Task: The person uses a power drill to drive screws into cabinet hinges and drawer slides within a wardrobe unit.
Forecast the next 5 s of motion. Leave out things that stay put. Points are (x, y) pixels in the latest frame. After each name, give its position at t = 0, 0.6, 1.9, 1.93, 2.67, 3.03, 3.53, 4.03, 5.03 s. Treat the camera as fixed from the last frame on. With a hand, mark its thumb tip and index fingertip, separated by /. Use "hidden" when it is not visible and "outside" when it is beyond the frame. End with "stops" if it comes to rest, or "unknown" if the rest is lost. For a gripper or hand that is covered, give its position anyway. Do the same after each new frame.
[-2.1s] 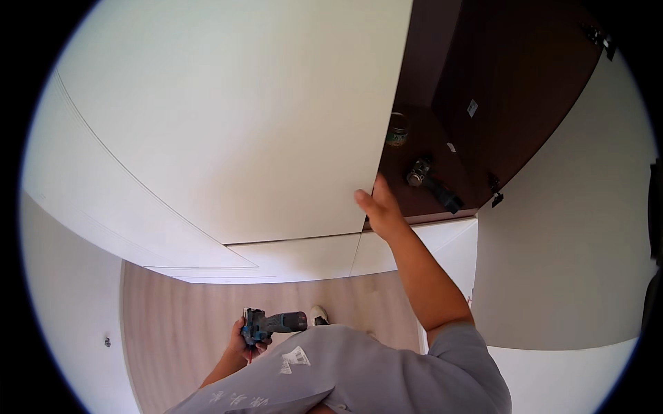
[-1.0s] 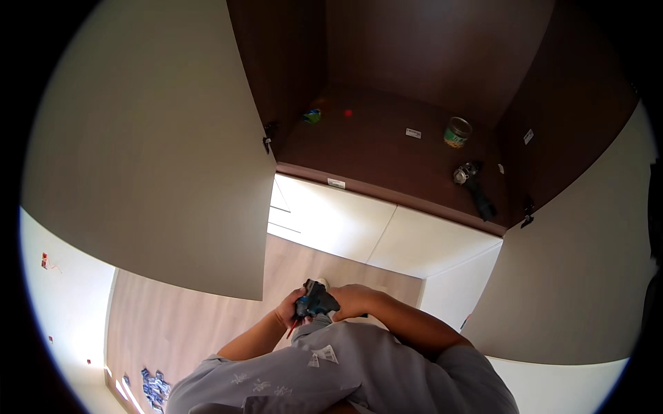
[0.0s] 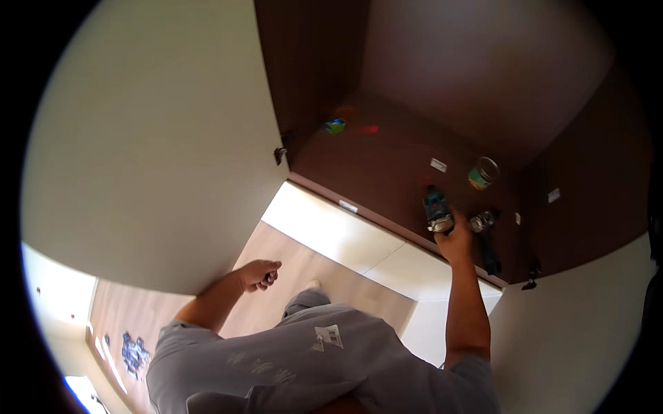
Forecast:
left hand: (279, 263)/(270, 274) (372, 188)/(365, 203) (406, 111)/(405, 110) (405, 111)/(405, 110) (396, 183)/(400, 176) (318, 329)/(320, 330) (280, 322)/(276, 320) (267, 320)/(264, 317) (315, 286)/(319, 287)
right hand: (439, 230)/(449, 206) (436, 224)/(442, 202) (440, 232)/(448, 215) (440, 232)/(448, 216) (445, 224)/(452, 208) (426, 284)/(435, 279) (344, 331)/(348, 330) (339, 328)/(340, 329) (331, 299)/(334, 291)

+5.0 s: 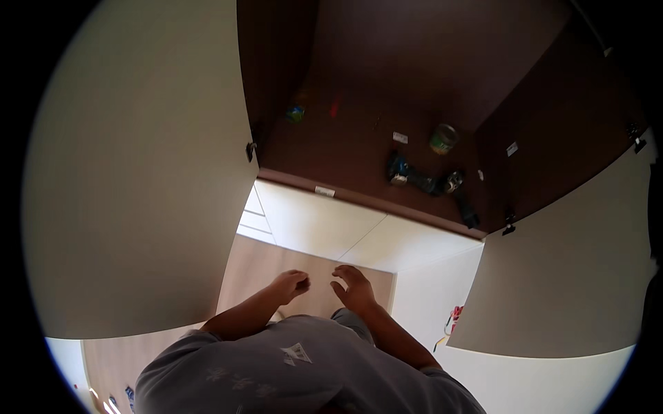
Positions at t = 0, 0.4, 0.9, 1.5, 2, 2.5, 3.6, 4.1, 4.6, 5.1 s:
blue cordless drill with red bit: (406, 173) (406, 173) (391, 173) (349, 198) (327, 188) (298, 173) (302, 172) (316, 171) (335, 173) (337, 165)
left hand: (305, 278)/(308, 278) (273, 284)/(274, 282) (280, 254)/(287, 258) (278, 187)/(286, 187) (273, 172)/(279, 169) (266, 150)/(270, 150) (266, 192)/(273, 194) (260, 193)/(264, 186) (262, 159)/(265, 154) (269, 142)/(273, 137)
right hand: (335, 285)/(336, 275) (404, 211)/(408, 199) (402, 188)/(400, 165) (351, 216)/(344, 196) (321, 204)/(313, 190) (291, 188)/(285, 174) (294, 189)/(290, 180) (309, 192)/(301, 181) (333, 193)/(323, 181) (336, 183)/(326, 166)

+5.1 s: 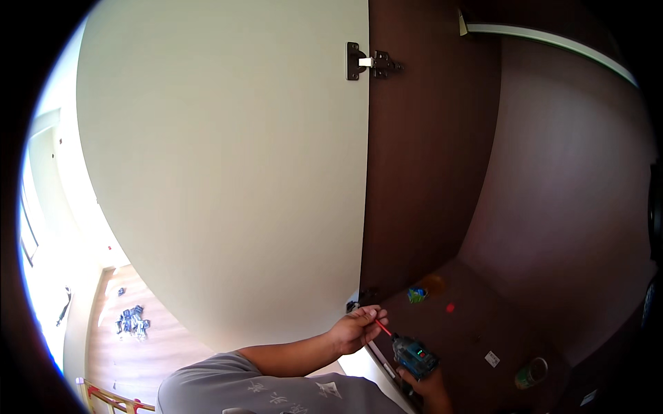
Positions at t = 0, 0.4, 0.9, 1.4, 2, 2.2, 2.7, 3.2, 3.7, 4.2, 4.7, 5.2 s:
blue cordless drill with red bit: (413, 358) (477, 214) (455, 140) (460, 138) (455, 95) (453, 89) (520, 338) (449, 392) (455, 383) hidden hidden hidden
left hand: (372, 309)/(380, 306) (356, 327)/(365, 327) (333, 343)/(341, 342) (341, 345)/(349, 345) (363, 348)/(371, 348) (368, 352)/(376, 352) (384, 366)/(387, 362) (413, 358)/(420, 341) (326, 398)/(331, 389) (228, 412)/(229, 410) (210, 379)/(213, 378) (180, 362)/(181, 366)
right hand: (401, 371)/(405, 353) (455, 236)/(459, 201) (436, 158)/(434, 131) (441, 155)/(437, 132) (448, 124)/(448, 116) (449, 121)/(443, 109) (502, 353)/(511, 325) (453, 409)/(466, 381) (460, 398)/(471, 373) (394, 392)/(396, 374) (317, 405)/(322, 400) (271, 373)/(277, 372)

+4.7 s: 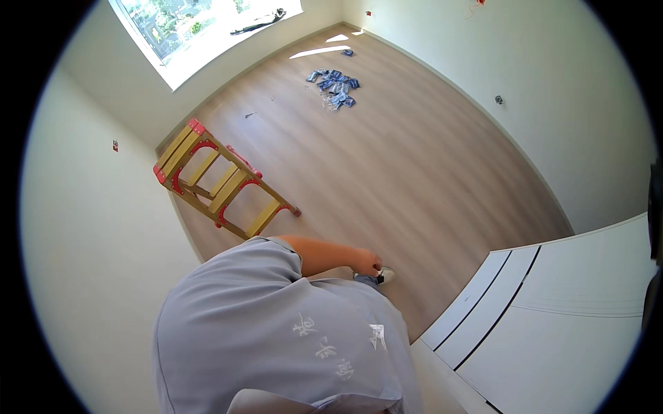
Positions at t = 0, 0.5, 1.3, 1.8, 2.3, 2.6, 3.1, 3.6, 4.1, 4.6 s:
white wardrobe door: (549, 357) (549, 357) (549, 357) (525, 401) (482, 410) outside outside outside outside outside
white wardrobe door: (580, 269) (580, 269) (580, 269) (580, 269) (580, 269) (580, 269) (616, 272) (612, 172) (596, 158) (578, 149)
left hand: (375, 273)/(376, 268) (356, 204)/(352, 204) (438, 144)/(435, 146) (454, 146)/(453, 146) (511, 195)/(511, 197) (537, 251)/(540, 260) (553, 314)/(557, 320) (540, 212)/(543, 215) (543, 170)/(546, 167) (515, 179)/(521, 179)
right hand: (397, 359)/(402, 355) (414, 311)/(416, 310) (480, 327)/(475, 322) (476, 337)/(482, 327) (434, 313)/(430, 308) (410, 327)/(404, 322) (424, 298)/(422, 297) (424, 317)/(419, 322) (397, 338)/(393, 335) (386, 322)/(384, 324)

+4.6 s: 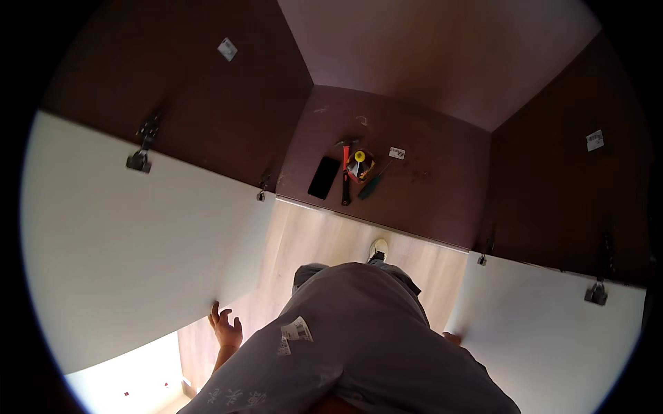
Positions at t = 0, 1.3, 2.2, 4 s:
white wardrobe door: (544, 336) (580, 397) stops
white wardrobe door: (140, 243) outside stops
handful of small dark screws: (418, 173) (418, 173) (392, 234) (342, 263)
left hand: (237, 322)/(231, 315) (307, 305)/(306, 305) (385, 235)/(395, 238) (344, 263)/(347, 269)
right hand: (442, 337)/(444, 339) (412, 176)/(417, 161) (389, 222)/(386, 215) (377, 172)/(376, 168)

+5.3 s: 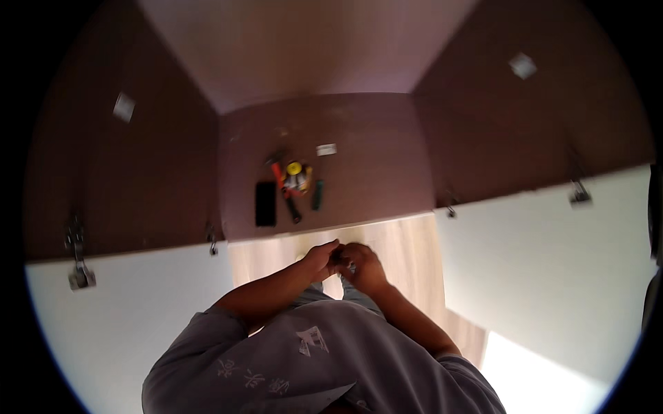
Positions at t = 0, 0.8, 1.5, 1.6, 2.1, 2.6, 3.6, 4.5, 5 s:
yellow and red stepladder: hidden (458, 402) (458, 402) (458, 402) (453, 403) (465, 409) (501, 409) (525, 360) (535, 371)
handful of small dark screws: (338, 256) (399, 329) (478, 340) (486, 336) (436, 346) (438, 385) outside hidden hidden
left hand: (336, 242)/(347, 250) (417, 327)/(415, 332) (488, 338)/(486, 340) (495, 335)/(493, 338) (454, 345)/(453, 348) (448, 379)/(447, 381) outside outside (578, 294)/(579, 302)
right hand: (343, 268)/(346, 256) (413, 394)/(415, 391) outside outside outside outside outside/(532, 413) (558, 351)/(557, 341) (551, 367)/(554, 359)

